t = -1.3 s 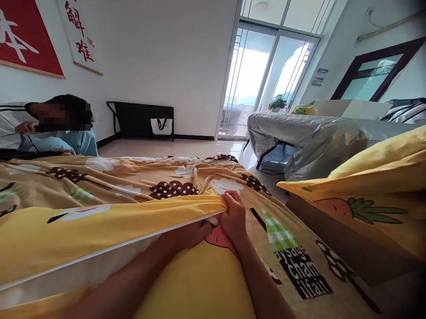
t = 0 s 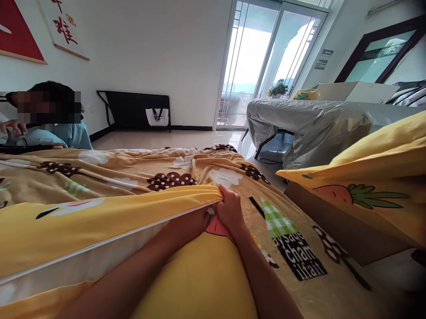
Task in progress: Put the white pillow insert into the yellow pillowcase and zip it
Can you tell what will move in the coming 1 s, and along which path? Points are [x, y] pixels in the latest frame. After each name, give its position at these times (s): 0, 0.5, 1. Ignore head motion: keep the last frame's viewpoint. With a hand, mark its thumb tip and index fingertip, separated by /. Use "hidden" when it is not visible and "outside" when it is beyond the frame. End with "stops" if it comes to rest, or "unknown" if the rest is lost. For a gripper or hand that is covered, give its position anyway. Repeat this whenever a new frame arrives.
right hand: [219, 202]/[216, 200] [219, 202]/[212, 197] [219, 202]/[210, 192]

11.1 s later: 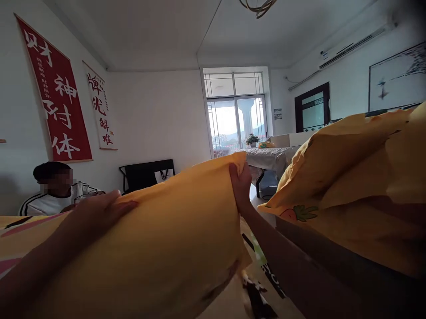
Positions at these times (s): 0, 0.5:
right hand: [228, 168]/[230, 174] [207, 171]/[209, 170]

